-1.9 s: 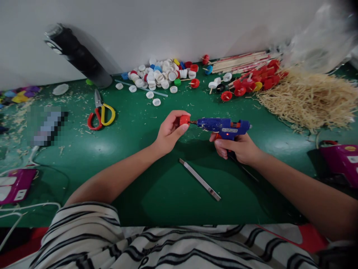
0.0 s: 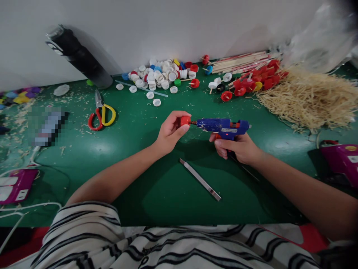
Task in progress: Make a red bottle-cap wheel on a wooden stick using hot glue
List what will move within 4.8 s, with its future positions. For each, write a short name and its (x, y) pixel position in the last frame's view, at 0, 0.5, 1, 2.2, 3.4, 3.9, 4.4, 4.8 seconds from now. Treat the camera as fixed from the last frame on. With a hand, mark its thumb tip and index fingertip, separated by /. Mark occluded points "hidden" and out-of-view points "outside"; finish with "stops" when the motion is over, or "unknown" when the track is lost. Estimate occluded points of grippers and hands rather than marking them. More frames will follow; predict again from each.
red bottle cap: (186, 121) (186, 121) (186, 121) (186, 120) (184, 120) (188, 124) (192, 136) (197, 143)
blue hot glue gun: (223, 128) (223, 128) (223, 128) (222, 126) (256, 111) (256, 113) (252, 116) (250, 117)
left hand: (189, 127)/(190, 118) (189, 127)/(189, 118) (189, 128)/(190, 118) (189, 126)/(189, 118) (187, 126)/(184, 115) (194, 135)/(184, 120) (193, 145)/(188, 128) (197, 153)/(199, 137)
right hand: (214, 141)/(212, 140) (214, 141)/(212, 141) (214, 141)/(212, 140) (214, 141)/(212, 140) (234, 121)/(235, 121) (235, 123)/(235, 122) (234, 130)/(231, 127) (233, 130)/(230, 128)

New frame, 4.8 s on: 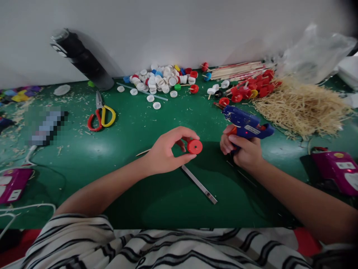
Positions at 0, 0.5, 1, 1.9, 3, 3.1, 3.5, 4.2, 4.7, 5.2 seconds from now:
red bottle cap: (195, 146) (197, 149) (197, 166) stops
blue hot glue gun: (246, 123) (244, 124) (240, 124) (237, 123) (273, 112) (277, 113) (285, 110) (248, 127) (232, 141) (224, 162)
thin wooden stick: (241, 173) (241, 173) (241, 173) (241, 173) (241, 173) (241, 173) (251, 173) (195, 153) (189, 153) (179, 156)
left hand: (194, 156)/(197, 140) (193, 155)/(200, 145) (187, 156)/(195, 147) (151, 148)/(151, 149) (195, 187)/(191, 183) (204, 186)/(204, 178) (235, 165)/(236, 161) (184, 152)/(187, 154) (185, 151)/(177, 155) (178, 159)/(175, 168)
right hand: (229, 135)/(227, 132) (226, 135)/(224, 132) (224, 135)/(223, 133) (223, 135)/(221, 132) (247, 123)/(246, 122) (249, 124)/(248, 122) (256, 122)/(256, 119) (230, 138)/(228, 134) (219, 150)/(218, 147) (216, 167)/(215, 159)

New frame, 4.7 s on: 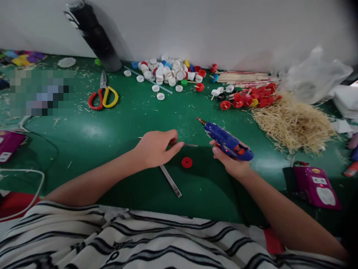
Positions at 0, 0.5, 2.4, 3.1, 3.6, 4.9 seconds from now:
blue hot glue gun: (225, 142) (214, 159) (218, 162) (224, 150) (223, 153) (223, 153)
thin wooden stick: (183, 144) (173, 143) (171, 143) (169, 145) (168, 144) (167, 147)
left hand: (180, 144)/(171, 147) (172, 148)/(167, 157) (171, 148)/(169, 156) (170, 149)/(169, 155) (170, 148)/(169, 155) (171, 151)/(170, 158)
right hand: (211, 148)/(211, 145) (206, 163)/(206, 155) (204, 165)/(206, 157) (211, 162)/(206, 158) (210, 165)/(205, 159) (209, 167)/(205, 164)

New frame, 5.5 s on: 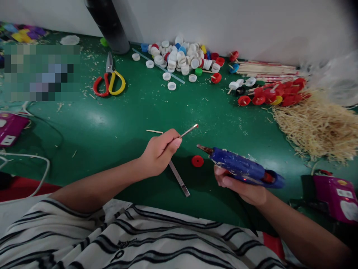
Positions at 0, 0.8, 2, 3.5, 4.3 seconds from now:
blue hot glue gun: (241, 166) (244, 158) (242, 153) (237, 150) (237, 146)
thin wooden stick: (183, 135) (187, 147) (188, 143) stops
left hand: (180, 141)/(176, 150) (183, 150)/(182, 155) (184, 147)/(183, 150) stops
right hand: (223, 180)/(217, 172) (229, 174)/(221, 171) (232, 170)/(222, 167) (236, 169)/(226, 169) (237, 164)/(230, 166)

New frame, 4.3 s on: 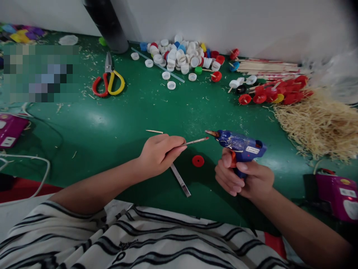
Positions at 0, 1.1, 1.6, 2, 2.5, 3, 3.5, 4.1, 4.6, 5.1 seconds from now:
blue hot glue gun: (238, 146) (238, 146) (234, 139) (230, 142) stops
thin wooden stick: (189, 143) (188, 141) (189, 143) (187, 139) (179, 125) (186, 137) (184, 133) (186, 138) (186, 138) (185, 136)
left hand: (184, 146)/(184, 148) (183, 144)/(184, 145) (184, 145)/(184, 147) (184, 142)/(185, 140) (177, 131)/(179, 132) (183, 141)/(185, 141) (179, 137)/(183, 137) (182, 142)/(186, 141) stops
right hand: (239, 165)/(231, 166) (241, 166)/(231, 169) (238, 151)/(231, 157) (237, 147)/(228, 161) (241, 147)/(232, 162) (240, 148)/(232, 162) (240, 148)/(231, 162) (239, 149)/(230, 164) (240, 149)/(231, 164) (239, 147)/(230, 162)

